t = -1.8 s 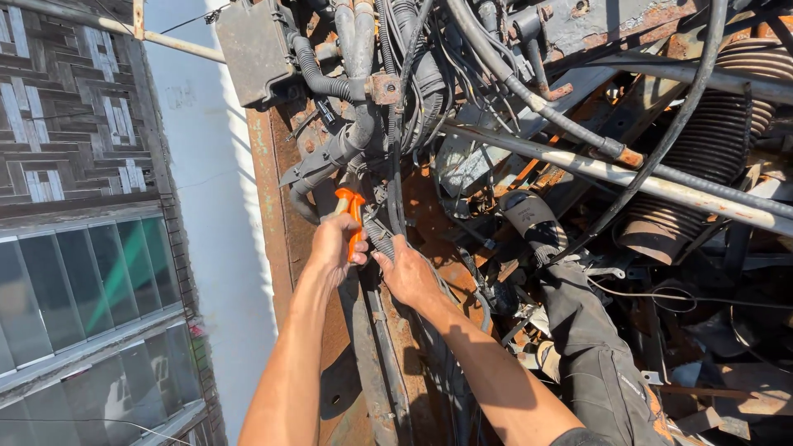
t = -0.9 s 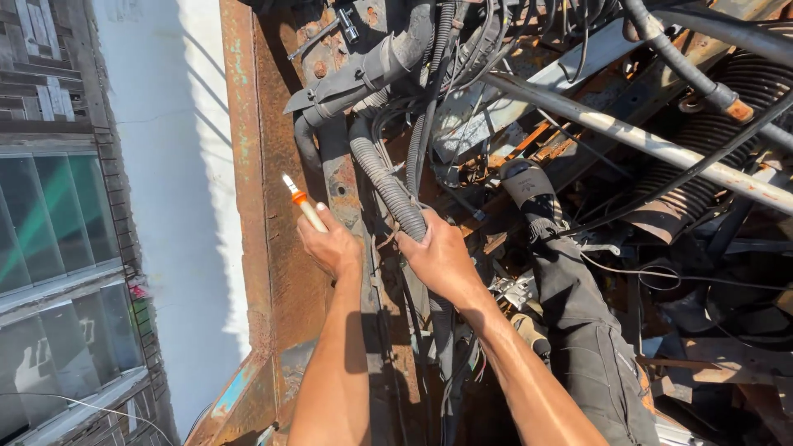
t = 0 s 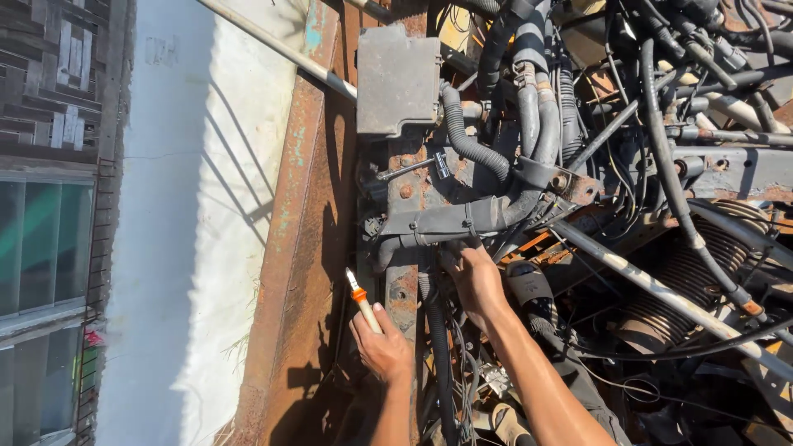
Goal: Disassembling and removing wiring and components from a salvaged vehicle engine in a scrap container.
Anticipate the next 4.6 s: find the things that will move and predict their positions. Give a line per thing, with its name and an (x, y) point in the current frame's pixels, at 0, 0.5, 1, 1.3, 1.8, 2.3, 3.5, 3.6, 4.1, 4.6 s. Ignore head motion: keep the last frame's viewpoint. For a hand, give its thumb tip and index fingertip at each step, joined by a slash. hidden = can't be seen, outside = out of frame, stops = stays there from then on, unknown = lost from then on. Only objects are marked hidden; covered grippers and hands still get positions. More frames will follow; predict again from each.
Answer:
grey corrugated wire conduit: (435, 316) (424, 302) (430, 319) (431, 317) (429, 311) hidden (431, 314) (433, 304) (423, 315) (433, 328)
right hand: (464, 245)/(455, 226) (466, 229)/(455, 228) (465, 223)/(460, 223) (467, 228)/(460, 226) (472, 229)/(466, 226) (462, 209)/(453, 215) (478, 222)/(465, 220) (475, 221)/(464, 221) (477, 228)/(476, 228) (432, 273)/(450, 262)

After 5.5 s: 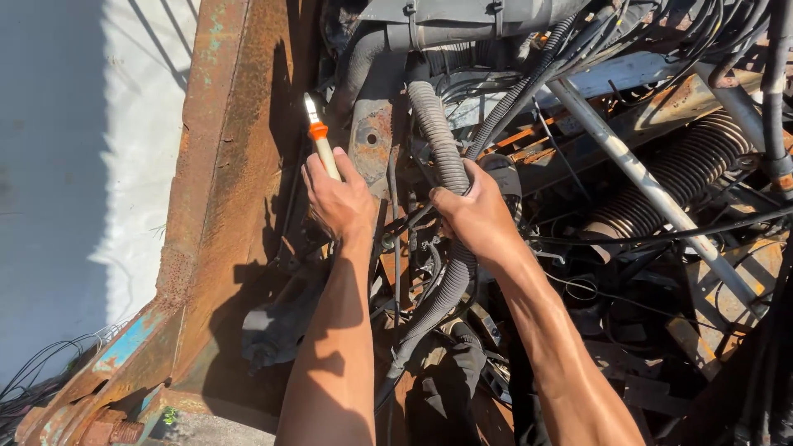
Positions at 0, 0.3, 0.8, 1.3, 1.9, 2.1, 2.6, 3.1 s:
orange and cream handled cutters: (320, 136) (317, 139) (316, 130) (311, 133) (313, 139) (314, 142) (315, 144) (316, 156)
grey corrugated wire conduit: (454, 180) (456, 189) (414, 164) (406, 186) (402, 167) (402, 163) (395, 179) (395, 179)
right hand: (431, 193)/(435, 175) (442, 208)/(448, 184) (403, 187)/(431, 155) (438, 135)/(439, 114) (403, 63)/(403, 37) (392, 63)/(393, 45) (383, 117)/(375, 108) (382, 127)/(367, 121)

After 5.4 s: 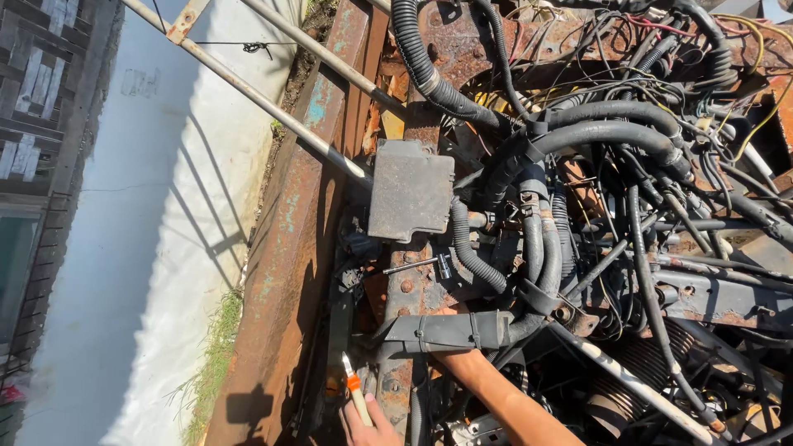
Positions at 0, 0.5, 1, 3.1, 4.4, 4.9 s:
thick black wiring harness with metal bracket: (533, 317) (533, 317) (533, 317) (532, 309) (539, 338) (541, 348)
right hand: (420, 288)/(418, 279) (435, 343)/(434, 323) (531, 326)/(518, 314) (544, 308)/(541, 305) (516, 338)/(531, 321) (519, 328)/(515, 334)

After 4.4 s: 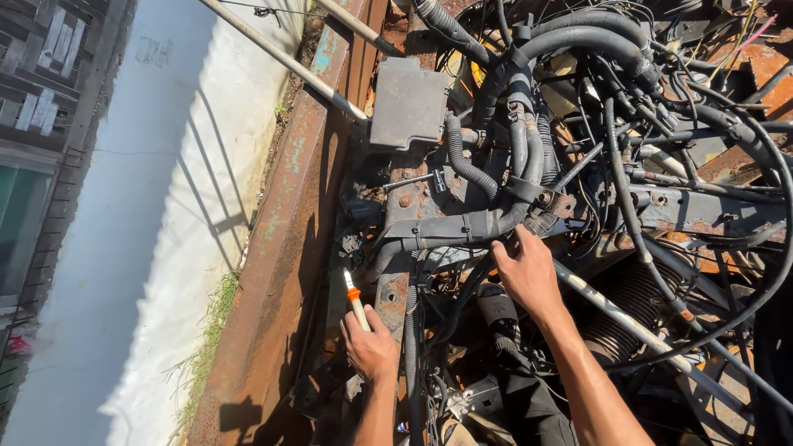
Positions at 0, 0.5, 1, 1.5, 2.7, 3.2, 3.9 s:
right hand: (501, 240)/(514, 227) (503, 224)/(500, 237) (500, 215)/(502, 221) (512, 218)/(513, 223) (546, 140)/(541, 135) (562, 144)/(545, 129) (570, 146)/(547, 128)

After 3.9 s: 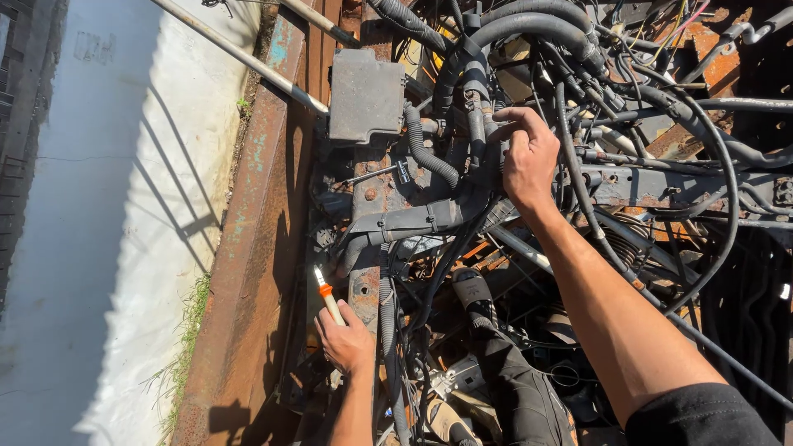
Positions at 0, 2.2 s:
thick black wiring harness with metal bracket: (478, 186) (488, 163)
right hand: (521, 133)/(498, 116) (491, 159)/(486, 132)

